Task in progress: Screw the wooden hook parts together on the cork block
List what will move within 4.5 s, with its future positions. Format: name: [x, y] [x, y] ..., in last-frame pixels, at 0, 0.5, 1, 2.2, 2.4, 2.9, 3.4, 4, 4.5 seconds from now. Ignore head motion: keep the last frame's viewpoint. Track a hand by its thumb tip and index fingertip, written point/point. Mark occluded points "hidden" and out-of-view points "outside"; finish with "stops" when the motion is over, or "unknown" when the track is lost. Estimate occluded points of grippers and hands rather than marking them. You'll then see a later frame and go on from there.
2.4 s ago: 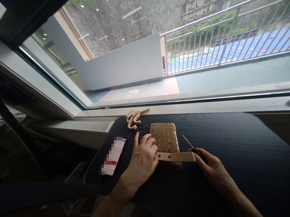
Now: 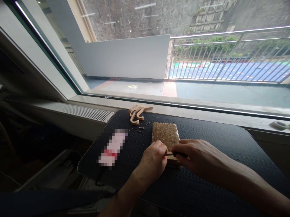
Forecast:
black-handled screwdriver: [177, 154] [178, 153] [178, 152] [170, 150] [169, 149] [166, 148] stops
left hand: [163, 155]/[167, 156] [163, 154]/[167, 156] [164, 154]/[167, 156] [164, 153]/[169, 154] [167, 159]/[169, 149] [164, 157]/[162, 142] [164, 156]/[162, 150] [163, 156]/[161, 154] [163, 155]/[162, 153]
right hand: [178, 155]/[177, 160] [182, 154]/[180, 159] [181, 153]/[179, 158] [176, 149]/[170, 155] [173, 148]/[169, 155] [170, 149]/[166, 154] [173, 150]/[167, 155] [173, 150]/[167, 153] [171, 147]/[169, 152]

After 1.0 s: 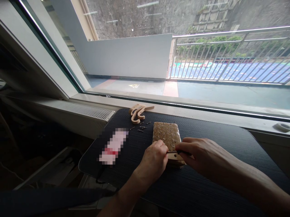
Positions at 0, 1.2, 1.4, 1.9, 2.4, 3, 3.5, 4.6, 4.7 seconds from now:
black-handled screwdriver: [179, 152] [171, 150] [170, 149] [167, 148] [168, 149] [168, 150] [167, 148] stops
left hand: [165, 154]/[167, 156] [165, 153]/[169, 154] [168, 158]/[170, 149] [165, 156]/[163, 142] [164, 156]/[163, 149] [164, 156]/[162, 153] [163, 155]/[162, 153] [163, 158]/[163, 152] [163, 159]/[163, 152]
right hand: [183, 153]/[180, 159] [178, 149]/[171, 154] [174, 148]/[170, 155] [171, 149]/[167, 154] [174, 150]/[168, 155] [174, 150]/[168, 153] [172, 147]/[170, 152] [173, 144]/[172, 148] [173, 145]/[173, 148]

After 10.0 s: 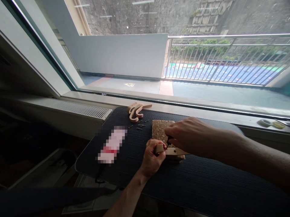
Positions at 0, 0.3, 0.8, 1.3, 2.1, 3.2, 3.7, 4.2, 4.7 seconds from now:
right hand: [177, 139]/[175, 142] [179, 139]/[174, 144] [178, 140]/[174, 141] [177, 139]/[176, 143] [178, 139]/[179, 143] [177, 144]/[174, 149] [178, 144]/[173, 145] [178, 142]/[175, 145] [178, 141]/[177, 146]

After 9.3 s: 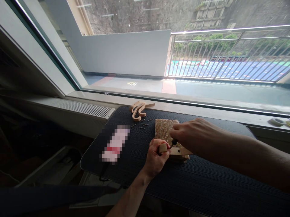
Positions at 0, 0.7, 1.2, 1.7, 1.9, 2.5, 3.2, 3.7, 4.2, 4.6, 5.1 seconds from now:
black-handled screwdriver: [174, 142] [174, 141] [176, 141] [175, 141] [175, 140] [180, 144] [185, 157] [190, 158] [196, 151] [188, 145] [186, 146]
left hand: [168, 150]/[168, 147] [168, 150]/[169, 147] [168, 150]/[168, 147] [168, 150]/[168, 147] [165, 150]/[168, 147] [167, 152]/[169, 147] [167, 153]/[168, 143] [170, 154]/[170, 146] [170, 154]/[169, 141] [169, 152]/[169, 141] [169, 152]/[169, 144]
right hand: [186, 140]/[180, 143] [186, 140]/[179, 143] [185, 138]/[182, 142] [183, 139]/[183, 144] [179, 137]/[180, 140] [188, 145]/[188, 149] [186, 160]/[180, 153] [191, 161]/[185, 154] [196, 155]/[194, 148] [186, 146]/[187, 145] [183, 145]/[183, 145]

